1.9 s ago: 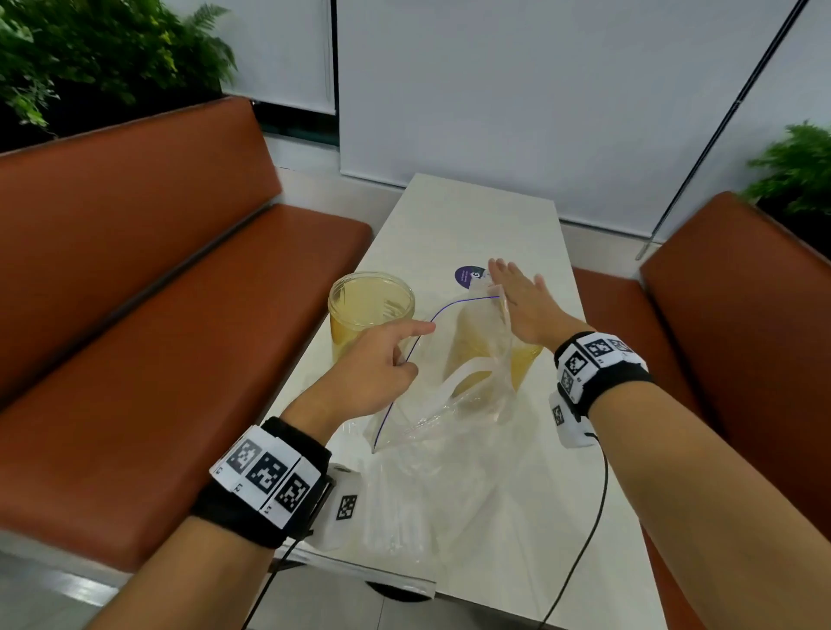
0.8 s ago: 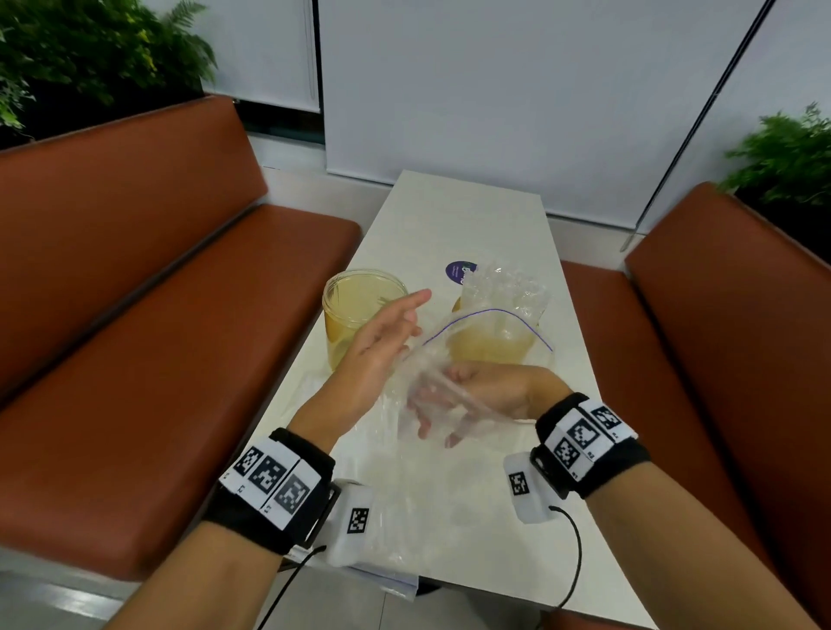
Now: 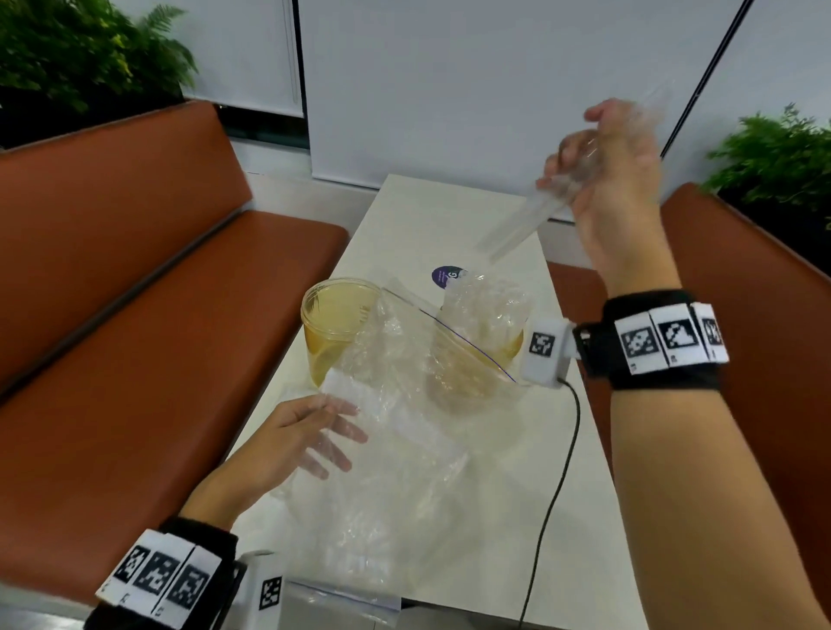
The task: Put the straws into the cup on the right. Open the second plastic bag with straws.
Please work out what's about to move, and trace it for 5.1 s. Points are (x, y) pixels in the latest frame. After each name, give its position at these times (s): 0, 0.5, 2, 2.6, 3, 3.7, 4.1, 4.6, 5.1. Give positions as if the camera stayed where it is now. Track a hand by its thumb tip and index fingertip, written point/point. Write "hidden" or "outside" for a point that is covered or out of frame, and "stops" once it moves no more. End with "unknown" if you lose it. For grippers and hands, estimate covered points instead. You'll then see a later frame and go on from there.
clear zip bag of transparent straws: (405, 403) (393, 410) (448, 499) stops
clear zip bag of white straws: (344, 530) (344, 530) (344, 530) (344, 530) (344, 530) (344, 530) (344, 530) (344, 530) (281, 495)
bunch of transparent wrapped straws: (571, 182) (493, 275) hidden hidden hidden hidden hidden hidden hidden
single transparent wrapped straw: hidden hidden hidden (509, 251) (558, 163) (500, 241) hidden hidden hidden
left hand: (332, 405)/(354, 413) (319, 403)/(342, 410) (339, 484)/(368, 455) (347, 476)/(373, 449) (359, 462)/(376, 456) (356, 462)/(374, 454) (358, 459)/(374, 449) (372, 481)/(375, 427) (360, 440)/(360, 417)
right hand: (607, 114)/(583, 126) (489, 248)/(477, 255) (485, 318)/(479, 309) (514, 270)/(512, 261) (552, 165)/(537, 167) (496, 200)/(494, 198) (479, 249)/(482, 233) (475, 295)/(489, 271) (407, 449)/(432, 412)

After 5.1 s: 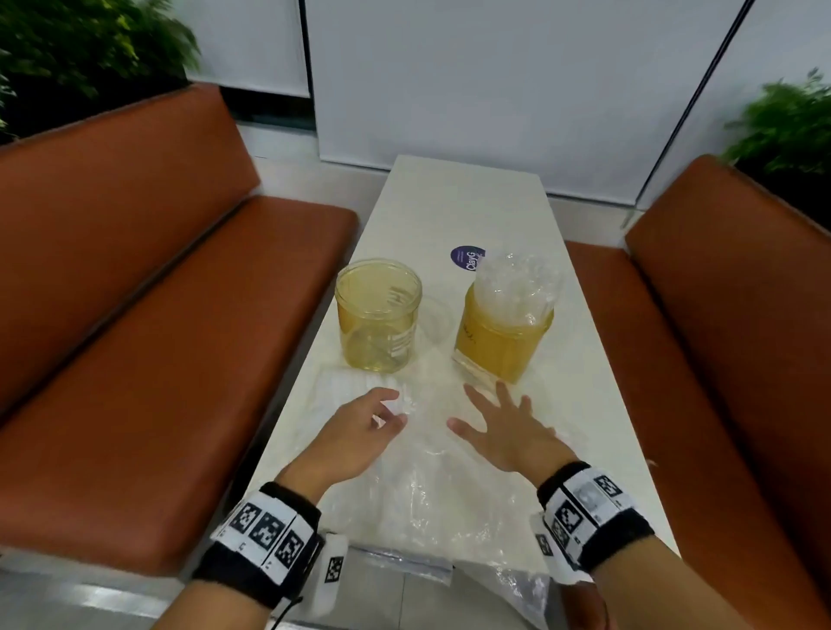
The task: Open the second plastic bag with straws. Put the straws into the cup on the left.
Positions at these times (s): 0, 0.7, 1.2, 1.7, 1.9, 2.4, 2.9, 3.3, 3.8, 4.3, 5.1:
clear zip bag of white straws: (366, 457) (378, 444) (436, 359) (470, 316) (463, 372) (460, 401) (469, 412) (465, 414) (467, 420) (469, 397) (467, 402)
left hand: (405, 413)/(402, 392) (315, 379)/(330, 363) (365, 266)/(370, 250) (425, 292)/(414, 378) (454, 293)/(437, 356) (462, 332)/(435, 335) (463, 324)/(466, 334) (448, 323)/(455, 336) (441, 333)/(443, 346) (439, 315)/(427, 337) (406, 361)/(439, 324)
right hand: (448, 421)/(467, 387) (463, 476)/(476, 419) (468, 456)/(467, 411) (503, 275)/(507, 245) (476, 318)/(454, 289) (465, 354)/(449, 330) (462, 302)/(468, 336) (464, 314)/(477, 340) (469, 324)/(478, 336) (510, 305)/(501, 313) (487, 305)/(490, 306)

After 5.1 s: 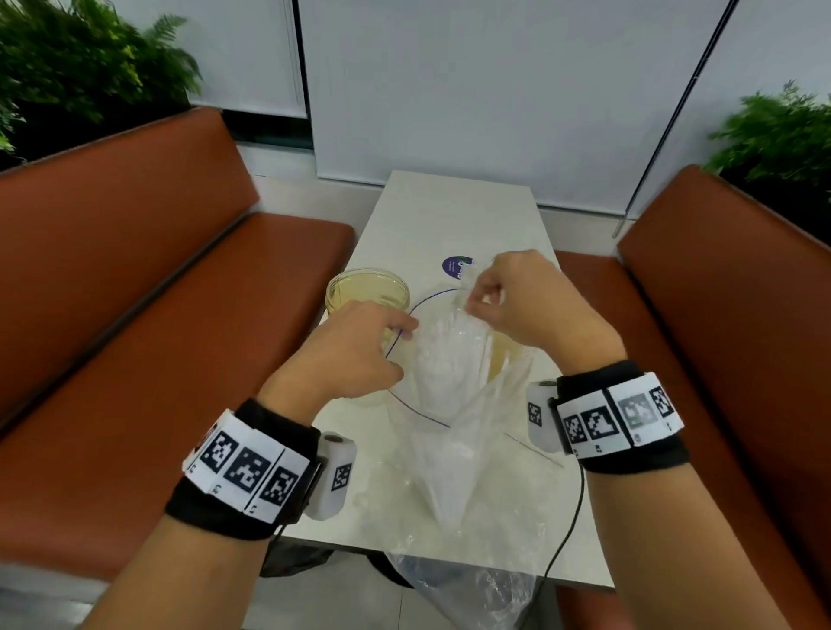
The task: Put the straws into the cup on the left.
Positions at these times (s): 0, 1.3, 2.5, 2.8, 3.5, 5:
clear zip bag of white straws: (452, 403) (429, 432) (359, 408) (373, 403) (389, 407) (369, 438)
small bunch of white wrapped straws: hidden (375, 317) (381, 281) hidden hidden hidden
bunch of white wrapped straws: hidden hidden hidden hidden (365, 352) (300, 250)
left hand: (387, 361)/(419, 326) (399, 339)/(406, 331) (281, 366)/(297, 347) (301, 347)/(320, 332) (374, 363)/(348, 337) (365, 368)/(319, 368)
right hand: (465, 308)/(469, 309) (339, 312)/(377, 320) (356, 283)/(383, 251) (319, 298)/(316, 292) (343, 337)/(358, 325) (253, 189)/(270, 209)

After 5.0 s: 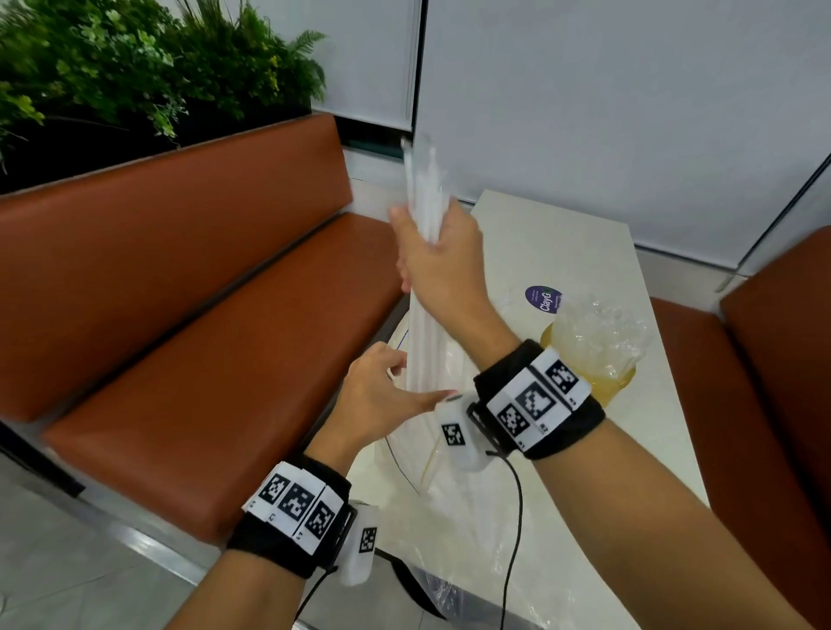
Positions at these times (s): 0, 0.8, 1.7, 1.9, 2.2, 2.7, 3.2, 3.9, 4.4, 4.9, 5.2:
clear zip bag of white straws: (452, 461) (419, 424) (433, 419) (438, 422) (444, 427) (444, 441) (440, 423) (417, 422) (423, 419) (448, 437) (452, 439)
bunch of white wrapped straws: (425, 266) (475, 241) (452, 296) (455, 299) (460, 305) (470, 317) (470, 317) hidden hidden hidden hidden
bunch of white wrapped straws: hidden hidden hidden hidden hidden (412, 422) (427, 264) (459, 301) (449, 318) hidden hidden
left hand: (463, 392)/(409, 379) (407, 382)/(396, 357) (383, 362)/(402, 347) (375, 374)/(401, 349) (388, 356)/(406, 337) (377, 360)/(399, 342) (353, 365)/(375, 353) (349, 369)/(370, 354) (366, 365)/(384, 349) (400, 364)/(418, 340) (397, 370)/(417, 345)
right hand: (396, 204)/(405, 223) (467, 184)/(475, 196) (433, 252)/(432, 243) (430, 283)/(431, 283) (412, 369)/(421, 357) (392, 433)/(411, 431) (425, 184)/(425, 215) (447, 279)/(453, 281) (447, 289)/(452, 292) (419, 397)/(455, 367) (430, 392)/(452, 383)

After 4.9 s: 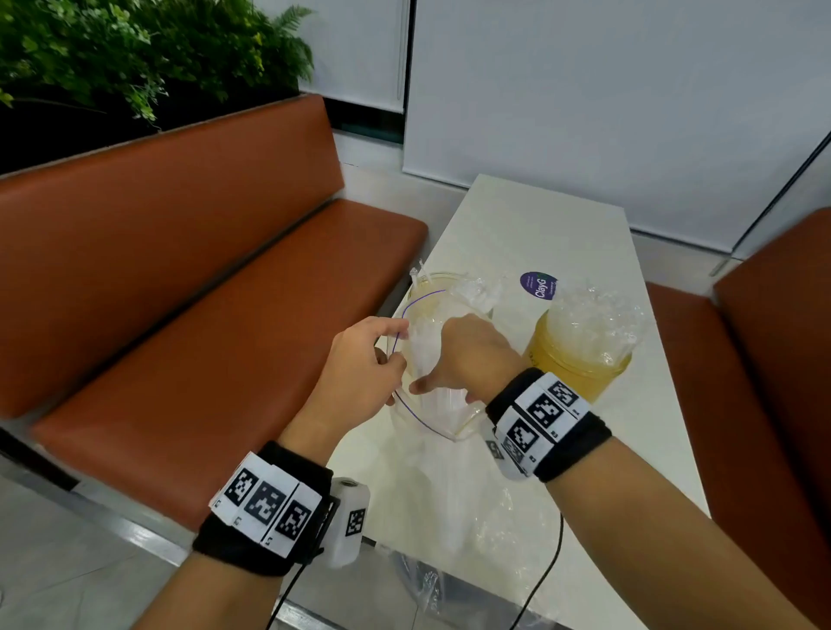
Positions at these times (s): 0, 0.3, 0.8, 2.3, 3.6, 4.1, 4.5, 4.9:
clear zip bag of white straws: (441, 429) (445, 430) (445, 436) (409, 416) (439, 421) (443, 428) stops
bunch of white wrapped straws: hidden (435, 384) (423, 351) (454, 254) (451, 284) (451, 284) (451, 284) hidden
bunch of white wrapped straws: hidden hidden hidden hidden hidden hidden (442, 393) (450, 360)
left hand: (391, 355)/(410, 330) (388, 361)/(409, 335) (462, 385)/(420, 340) (396, 362)/(387, 347) (401, 353)/(417, 322) (405, 363)/(430, 331) (396, 358)/(420, 331) (388, 354)/(405, 321)
right hand: (411, 388)/(448, 357) (423, 382)/(446, 373) (400, 318)/(410, 321) (429, 224)/(440, 245) (414, 357)/(447, 345) (431, 398)/(453, 383) (428, 385)/(448, 376) (435, 328)/(423, 331)

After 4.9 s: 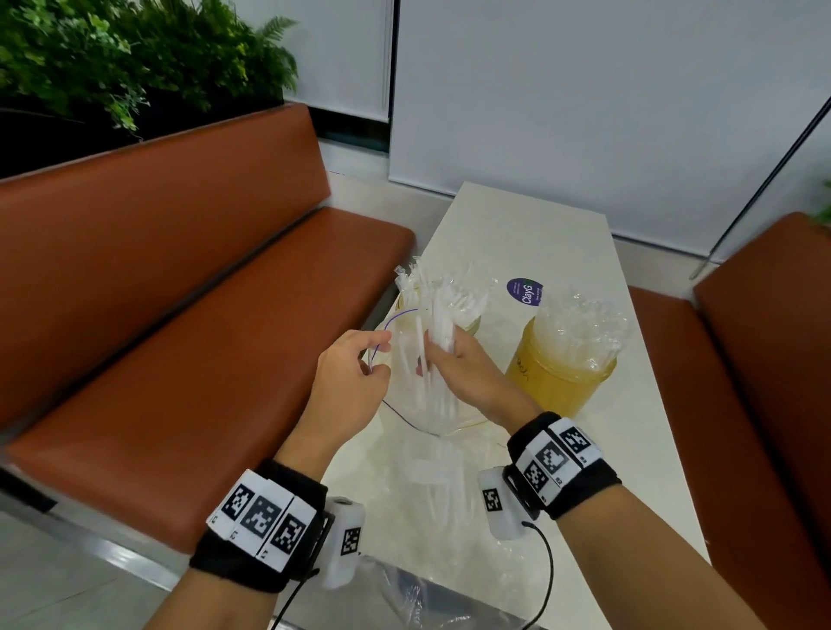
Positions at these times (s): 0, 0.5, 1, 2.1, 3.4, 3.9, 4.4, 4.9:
clear zip bag of white straws: (431, 442) (425, 439) (423, 427) (415, 429) (436, 452) (464, 404) (481, 437) (450, 444)
bunch of white wrapped straws: (439, 370) (429, 291) (491, 123) (451, 245) (445, 294) stops
bunch of white wrapped straws: hidden hidden (408, 398) (408, 398) (437, 468) (462, 431) (489, 392) (603, 291)
left hand: (377, 365)/(394, 332) (373, 364)/(387, 333) (351, 367)/(366, 341) (355, 357)/(366, 338) (412, 370)/(446, 339) (558, 438)/(607, 406) (435, 342)/(400, 326) (409, 386)/(405, 399)
right hand: (424, 338)/(412, 341) (428, 215)/(413, 251) outside/(525, 8) (430, 204)/(440, 175) (415, 413)/(449, 404) unknown

